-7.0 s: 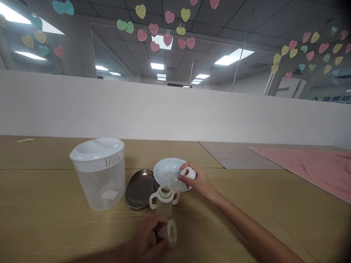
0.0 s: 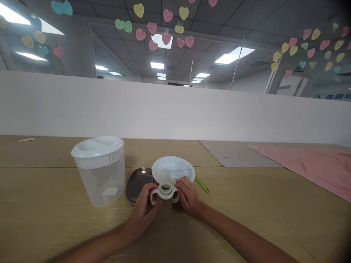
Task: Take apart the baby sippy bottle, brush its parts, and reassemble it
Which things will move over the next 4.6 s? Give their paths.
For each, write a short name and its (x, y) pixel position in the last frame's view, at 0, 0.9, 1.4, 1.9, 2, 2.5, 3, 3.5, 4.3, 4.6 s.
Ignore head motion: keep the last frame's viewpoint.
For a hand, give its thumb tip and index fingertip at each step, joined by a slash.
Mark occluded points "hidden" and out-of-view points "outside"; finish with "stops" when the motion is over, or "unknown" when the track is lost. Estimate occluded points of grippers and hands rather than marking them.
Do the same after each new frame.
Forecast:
clear sippy bottle with white handles: (165, 197) (165, 197) (164, 199) (164, 198) (164, 198) (162, 198) (162, 197) (165, 198) (158, 202) (163, 198)
weighted straw with round disc: hidden hidden hidden hidden hidden hidden hidden (167, 159) (147, 187) (157, 169)
yellow sponge brush with green handle: (198, 180) (198, 180) (198, 180) (198, 179) (198, 179) (196, 146) (158, 164) (177, 141) (157, 157) (173, 141)
left hand: (160, 199)/(159, 191) (159, 199)/(158, 190) (153, 193)/(155, 185) (152, 195)/(157, 188) (153, 194)/(157, 188) (153, 193)/(158, 189) (154, 193)/(158, 189) (159, 198)/(157, 196) (155, 199)/(154, 184) (164, 197)/(162, 181)
right hand: (179, 189)/(175, 193) (180, 188)/(175, 190) (204, 170)/(204, 165) unknown

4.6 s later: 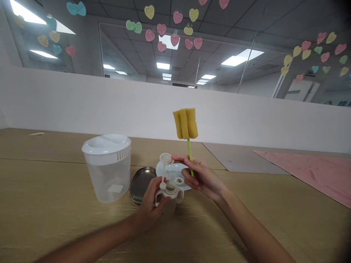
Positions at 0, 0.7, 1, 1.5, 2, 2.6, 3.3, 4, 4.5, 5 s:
clear sippy bottle with white handles: (170, 198) (177, 205) stops
weighted straw with round disc: (165, 169) (155, 176) (155, 173) hidden hidden (166, 178) (163, 160) (166, 158) (149, 174) (147, 180)
yellow sponge brush with green handle: (189, 143) (176, 149) (188, 160) (183, 176) (186, 174) (189, 172) (182, 173) (177, 182) (188, 171) (188, 170)
left hand: (168, 197)/(167, 181) (159, 171)/(163, 174) (159, 170)/(162, 173) (164, 175)/(166, 178) (170, 182)/(172, 187) (170, 169)/(168, 178) (164, 160)/(166, 160) (164, 160)/(166, 159) (152, 168)/(152, 173) (144, 176)/(145, 181)
right hand: (182, 159)/(170, 159) (174, 161)/(167, 164) (193, 176)/(186, 168) (193, 191)/(187, 185) (193, 189)/(188, 185) (195, 187)/(191, 178) (192, 187)/(188, 178) (193, 193)/(185, 186) (197, 185)/(192, 178) (196, 185)/(192, 178)

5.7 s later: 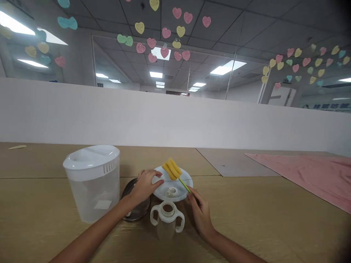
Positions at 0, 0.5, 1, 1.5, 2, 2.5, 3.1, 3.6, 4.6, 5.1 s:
clear silicone nipple: hidden hidden hidden hidden hidden hidden hidden (160, 181) (157, 167) (154, 168)
clear dome cap: (157, 180) (152, 164) (156, 179) (159, 178) (137, 185) stops
yellow sponge brush with green handle: (180, 179) (176, 182) (171, 188) (174, 184) (180, 177) (178, 179) stops
left hand: (163, 182)/(164, 179) (154, 170)/(152, 151) (157, 185)/(167, 163) (162, 182)/(170, 169) (134, 188)/(139, 177) (135, 190)/(142, 181) (166, 190)/(173, 188) (164, 184)/(167, 180) (159, 168)/(161, 163) (159, 171)/(157, 159)
right hand: (189, 194)/(184, 187) (188, 196)/(183, 189) (186, 200)/(179, 192) (186, 198)/(180, 191) (188, 193)/(184, 187) stops

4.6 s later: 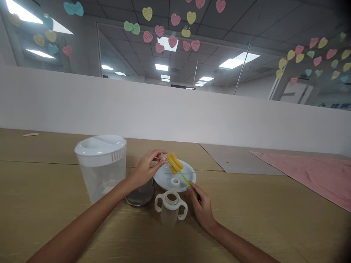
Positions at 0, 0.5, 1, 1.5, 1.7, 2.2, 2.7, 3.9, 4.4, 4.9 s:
left hand: (165, 160)/(167, 155) (164, 162)/(163, 151) (159, 165)/(164, 149) (161, 165)/(164, 154) (161, 166)/(163, 153) (161, 164)/(160, 145) (162, 164)/(159, 143) (141, 190)/(147, 189) (173, 181)/(177, 177) (174, 183)/(173, 187)

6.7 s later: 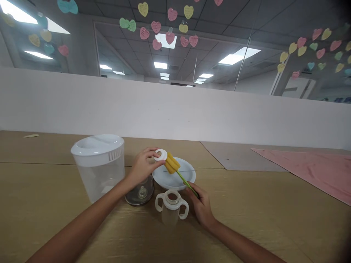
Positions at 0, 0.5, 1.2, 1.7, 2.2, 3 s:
clear sippy bottle with white handles: (171, 207) (171, 207) (175, 210) (180, 213) (156, 163) (162, 169)
white screw collar ring: (161, 155) (141, 190) (142, 191) (143, 192) (143, 192) hidden
yellow sponge brush with green handle: (177, 172) (179, 170) (180, 171) (187, 166) (182, 174) (174, 178)
left hand: (163, 161)/(159, 158) (143, 193)/(144, 187) (169, 212)/(176, 200) (185, 239)/(184, 210) (164, 169)/(164, 154) (166, 167)/(173, 164)
right hand: (187, 188)/(182, 183) (187, 187)/(183, 183) (188, 187)/(184, 183) (194, 185)/(194, 183) (193, 193)/(191, 186) (188, 193)/(181, 183)

